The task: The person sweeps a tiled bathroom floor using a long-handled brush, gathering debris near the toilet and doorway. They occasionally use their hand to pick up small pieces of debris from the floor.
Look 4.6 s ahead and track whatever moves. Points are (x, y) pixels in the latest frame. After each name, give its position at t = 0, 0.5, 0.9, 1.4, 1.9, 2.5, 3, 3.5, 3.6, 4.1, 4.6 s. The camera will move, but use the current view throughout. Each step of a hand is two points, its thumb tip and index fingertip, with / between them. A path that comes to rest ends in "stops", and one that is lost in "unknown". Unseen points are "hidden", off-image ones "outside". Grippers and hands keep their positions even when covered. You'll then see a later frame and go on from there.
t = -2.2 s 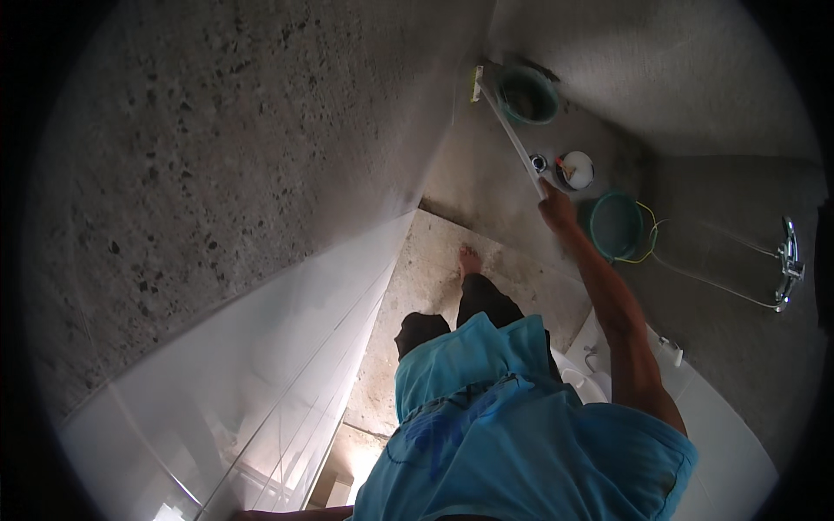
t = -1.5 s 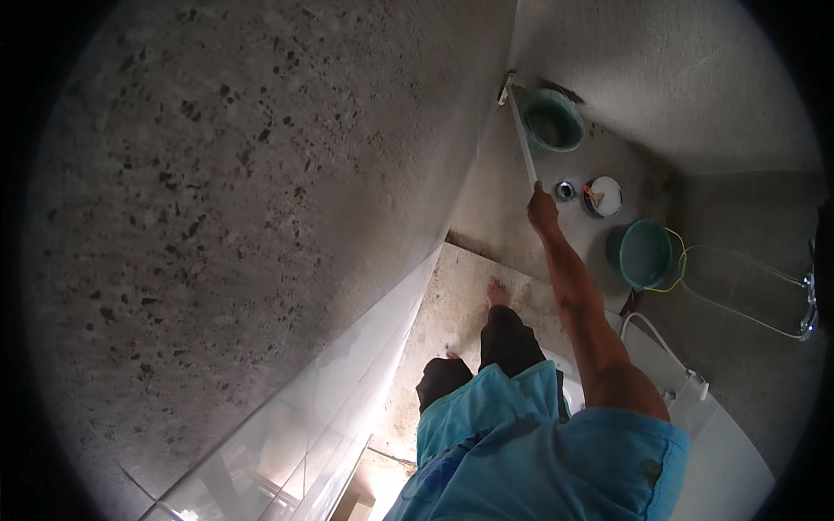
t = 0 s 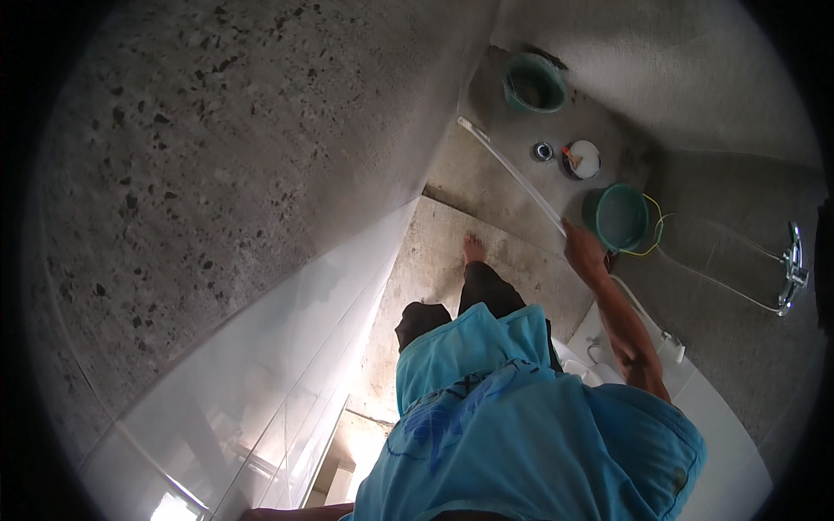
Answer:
long-handled white brush with yellow-green bristles: (519, 176) (510, 251) (522, 247) (574, 222) (598, 215) (621, 190) (628, 190) (630, 186) (631, 187) (654, 182) (634, 133)
left hand: outside outside outside outside outside (289, 386)/(132, 97) outside outside outside outside outside
right hand: (574, 240)/(567, 223) (587, 289)/(577, 277) (594, 326)/(595, 318) (598, 331)/(594, 332) (579, 308)/(576, 307) (616, 277)/(613, 277) (640, 278)/(636, 276) (641, 269)/(635, 273) (640, 270)/(636, 272) (667, 240)/(669, 238) (656, 182)/(654, 176)

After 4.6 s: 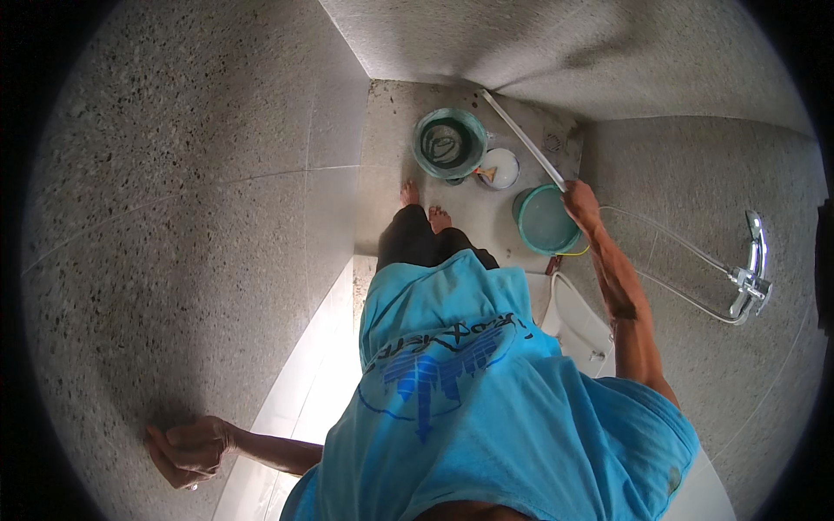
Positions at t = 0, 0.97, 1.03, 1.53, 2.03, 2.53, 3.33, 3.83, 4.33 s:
long-handled white brush with yellow-green bristles: (532, 145) (480, 114) (482, 116) (448, 106) (437, 118) (416, 161) (426, 134) (428, 95) (421, 81)
right hand: (567, 195)/(566, 185) (550, 165)/(543, 154) (548, 162)/(542, 152) (521, 143)/(515, 132) (509, 132)/(500, 122) (487, 161)/(479, 153) (500, 135)/(494, 133) (513, 83)/(494, 75) (506, 64)/(491, 58)

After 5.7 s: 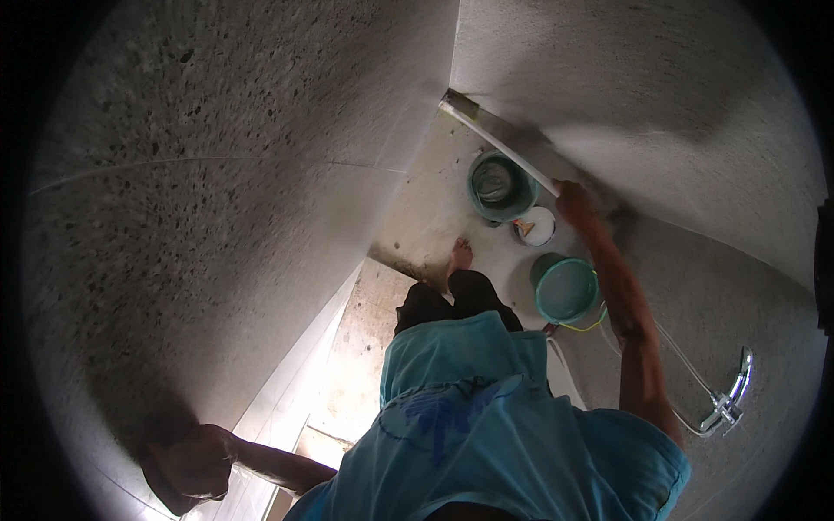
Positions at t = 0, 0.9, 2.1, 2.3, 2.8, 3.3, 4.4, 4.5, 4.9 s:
long-handled white brush with yellow-green bristles: (506, 148) (507, 147) (504, 156) (495, 166) (496, 180) (531, 133) (462, 211) (448, 224) (420, 306)
left hand: (192, 461)/(146, 443) (211, 464)/(152, 446) (187, 463)/(144, 452) (184, 469)/(147, 455) (214, 466)/(152, 446) (179, 460)/(153, 451) (168, 427)/(154, 421) (176, 436)/(165, 430) (330, 398)/(326, 393)
right hand: (564, 191)/(559, 183) (560, 200)/(551, 182) (562, 202)/(549, 183) (567, 206)/(554, 191) (562, 206)/(551, 198) (582, 161)/(582, 159) (523, 242)/(524, 239) (500, 255)/(502, 252) (494, 302)/(491, 296)

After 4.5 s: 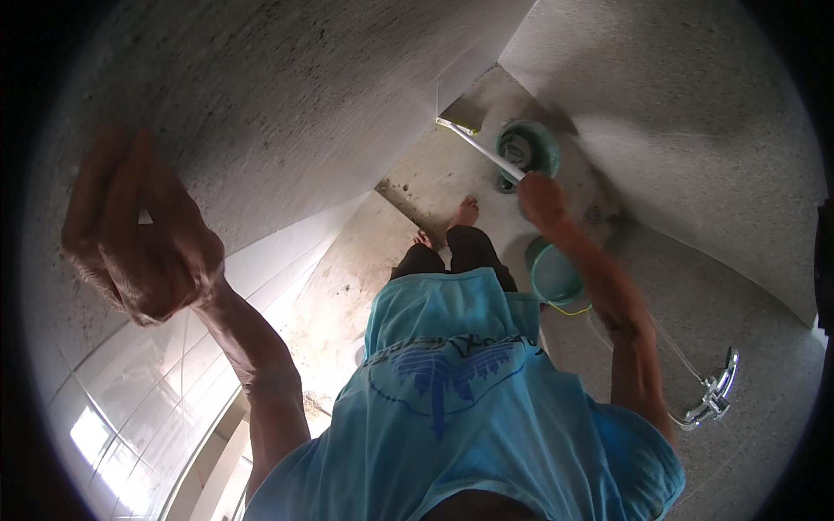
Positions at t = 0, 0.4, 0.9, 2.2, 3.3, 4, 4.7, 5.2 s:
long-handled white brush with yellow-green bristles: (489, 152) (441, 224) (465, 218) (463, 194) (481, 126) (498, 156) (454, 235) (468, 208)
left hand: (154, 165)/(147, 143) (334, 279)/(333, 269) (336, 334)/(336, 331) (342, 336)/(344, 333) (342, 366)/(344, 363) (347, 357)/(349, 355) (346, 349)/(348, 346) (342, 343)/(344, 340)
right hand: (530, 192)/(532, 192) (518, 234)/(515, 229) (523, 257)/(522, 253) (506, 248)/(500, 234) (468, 172)/(475, 166) (525, 219)/(521, 207) (516, 278)/(508, 267) (508, 264)/(506, 248)

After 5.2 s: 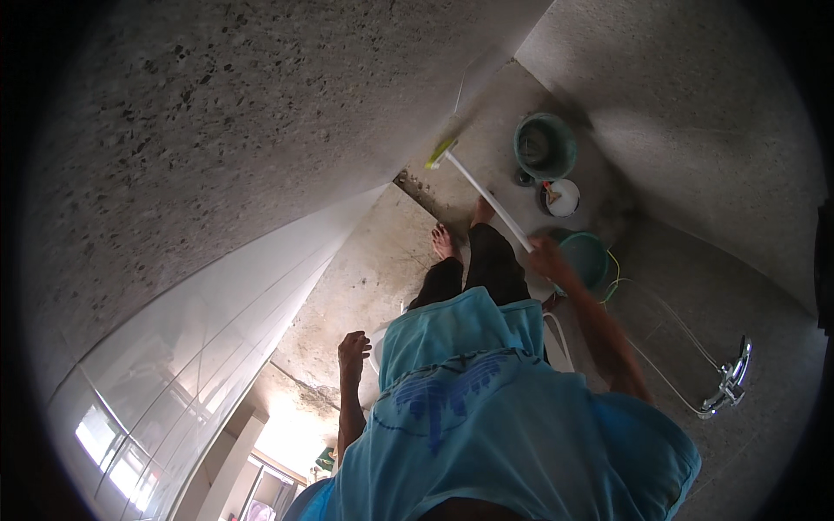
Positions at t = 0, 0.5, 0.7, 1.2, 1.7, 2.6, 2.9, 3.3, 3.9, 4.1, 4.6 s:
long-handled white brush with yellow-green bristles: (490, 198) (552, 131) (548, 112) (562, 92) (571, 95) (573, 102) (561, 113) (565, 108) (568, 123) (546, 144) (583, 99)
left hand: (363, 337)/(365, 334) (365, 331)/(366, 328) (357, 333)/(358, 330) (388, 331)/(389, 330) (408, 310)/(408, 309) (418, 308)/(416, 306) (420, 302)/(418, 300) (423, 304)/(422, 303) (428, 299)/(428, 298) (429, 296)/(429, 295) (436, 308)/(437, 308)
right hand: (531, 254)/(528, 238) (584, 198)/(581, 183) (585, 159)/(582, 153) (611, 132)/(608, 126) (618, 134)/(613, 128) (621, 142)/(616, 135) (620, 150)/(612, 139) (610, 150)/(604, 143) (610, 155)/(601, 154) (615, 160)/(604, 162) (634, 139)/(626, 129)

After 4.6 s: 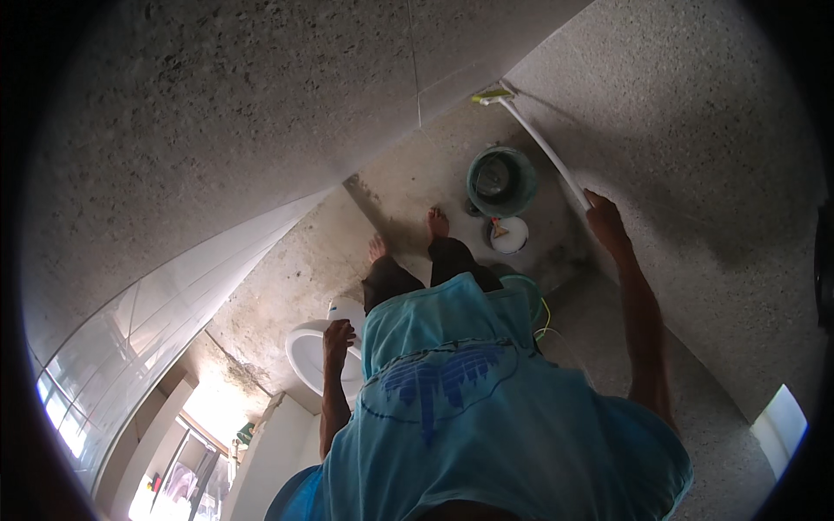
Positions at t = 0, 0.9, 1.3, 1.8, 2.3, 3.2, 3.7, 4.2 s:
long-handled white brush with yellow-green bristles: (549, 150) (541, 140) (546, 152) (451, 196) (451, 190) (419, 239) (426, 242) (367, 262)
left hand: (347, 324)/(349, 323) (341, 322)/(343, 319) (345, 325)/(347, 323) (350, 316)/(352, 313) (354, 334)/(358, 332) (334, 361)/(338, 356) (330, 371)/(334, 367) (329, 367)/(333, 362)
right hand: (590, 205)/(586, 191) (587, 192)/(582, 180) (582, 201)/(578, 193) (511, 228)/(500, 217) (533, 217)/(526, 207) (484, 267)/(479, 259) (482, 292)/(474, 271) (392, 293)/(393, 288)

